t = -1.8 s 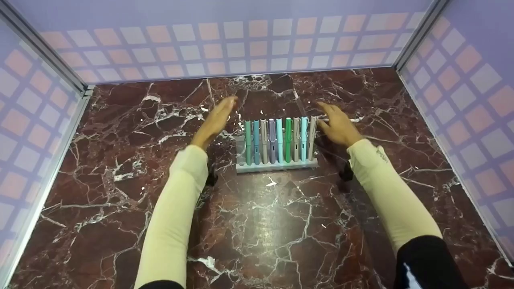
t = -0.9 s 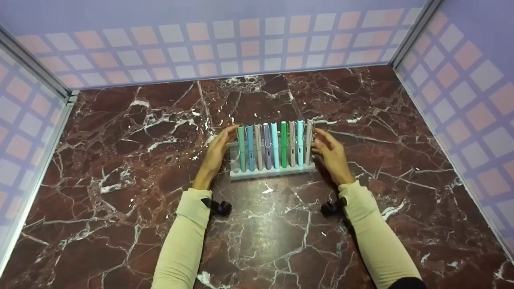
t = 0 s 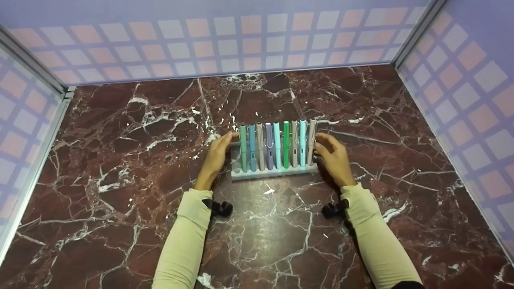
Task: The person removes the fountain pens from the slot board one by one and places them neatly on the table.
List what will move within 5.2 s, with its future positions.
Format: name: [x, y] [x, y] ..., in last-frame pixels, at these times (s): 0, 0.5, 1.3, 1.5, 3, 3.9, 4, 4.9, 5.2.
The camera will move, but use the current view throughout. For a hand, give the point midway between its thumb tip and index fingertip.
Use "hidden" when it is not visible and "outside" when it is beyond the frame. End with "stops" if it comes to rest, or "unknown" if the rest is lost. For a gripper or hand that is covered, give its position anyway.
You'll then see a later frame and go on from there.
beige fountain pen: [311, 142] [311, 142] [311, 142] [311, 142] [311, 142] [315, 142] [316, 142] [322, 142] [323, 142]
right hand: [312, 137] [311, 142] [308, 145] [308, 145] [307, 147] [311, 145] [311, 145] [316, 144] [317, 145]

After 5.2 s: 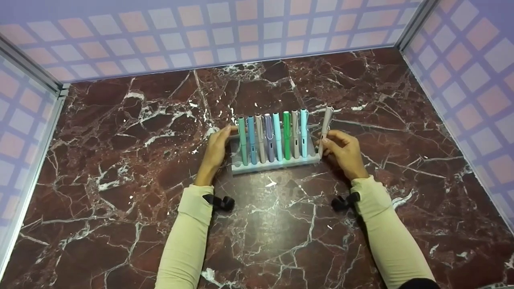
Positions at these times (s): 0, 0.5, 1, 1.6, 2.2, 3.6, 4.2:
beige fountain pen: [325, 132] [328, 136] [329, 138] [328, 142] [328, 146] [326, 150] [325, 150]
right hand: [319, 135] [322, 137] [323, 140] [323, 144] [323, 147] [320, 152] [319, 152]

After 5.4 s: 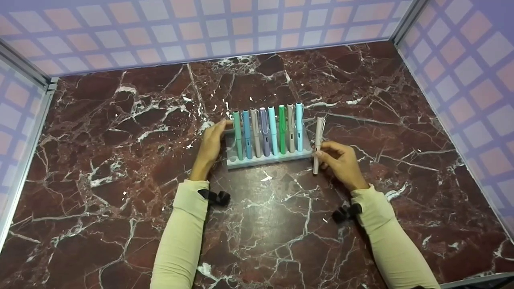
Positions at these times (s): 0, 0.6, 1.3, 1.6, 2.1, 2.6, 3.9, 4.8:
beige fountain pen: [318, 146] [316, 147] [312, 150] [310, 151] [307, 153] [307, 153] [298, 155] [285, 161]
right hand: [313, 147] [311, 150] [307, 153] [305, 154] [302, 156] [302, 156] [294, 158] [281, 163]

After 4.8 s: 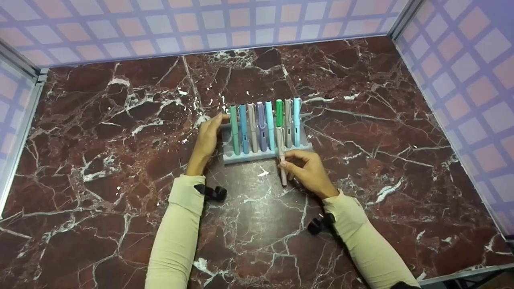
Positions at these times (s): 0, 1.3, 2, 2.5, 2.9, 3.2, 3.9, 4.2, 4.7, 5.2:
beige fountain pen: [282, 156] [270, 159] [260, 163] [253, 165] [252, 165] [246, 168] [240, 169] [239, 170] [235, 170] [234, 171]
right hand: [278, 158] [267, 161] [257, 165] [250, 167] [250, 167] [244, 169] [238, 171] [236, 173] [232, 172] [231, 173]

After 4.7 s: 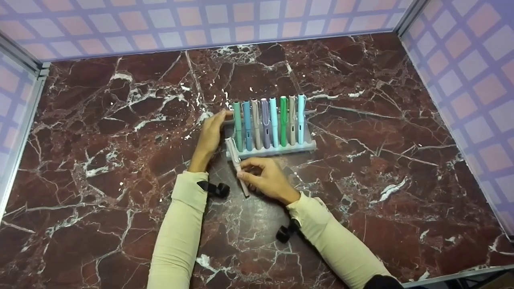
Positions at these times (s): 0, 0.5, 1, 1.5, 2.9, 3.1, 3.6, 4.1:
beige fountain pen: [238, 167] [237, 168] [238, 179] [239, 193] stops
right hand: [235, 169] [234, 169] [234, 182] [234, 196] [238, 186] [250, 171] [293, 137] [305, 125]

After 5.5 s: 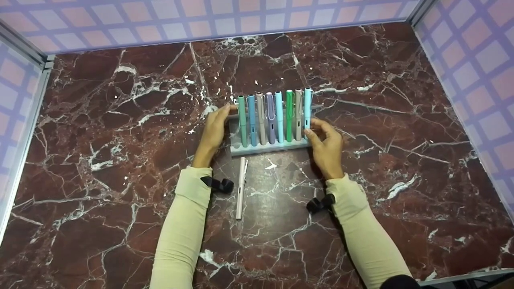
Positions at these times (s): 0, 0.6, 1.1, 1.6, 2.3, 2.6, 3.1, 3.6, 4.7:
light blue fountain pen: [308, 114] [312, 113] [312, 113] [314, 112] [331, 112] [330, 112] [331, 115] [332, 122] [334, 122]
right hand: [304, 122] [307, 121] [307, 121] [308, 120] [324, 118] [324, 119] [325, 122] [327, 128] [328, 128]

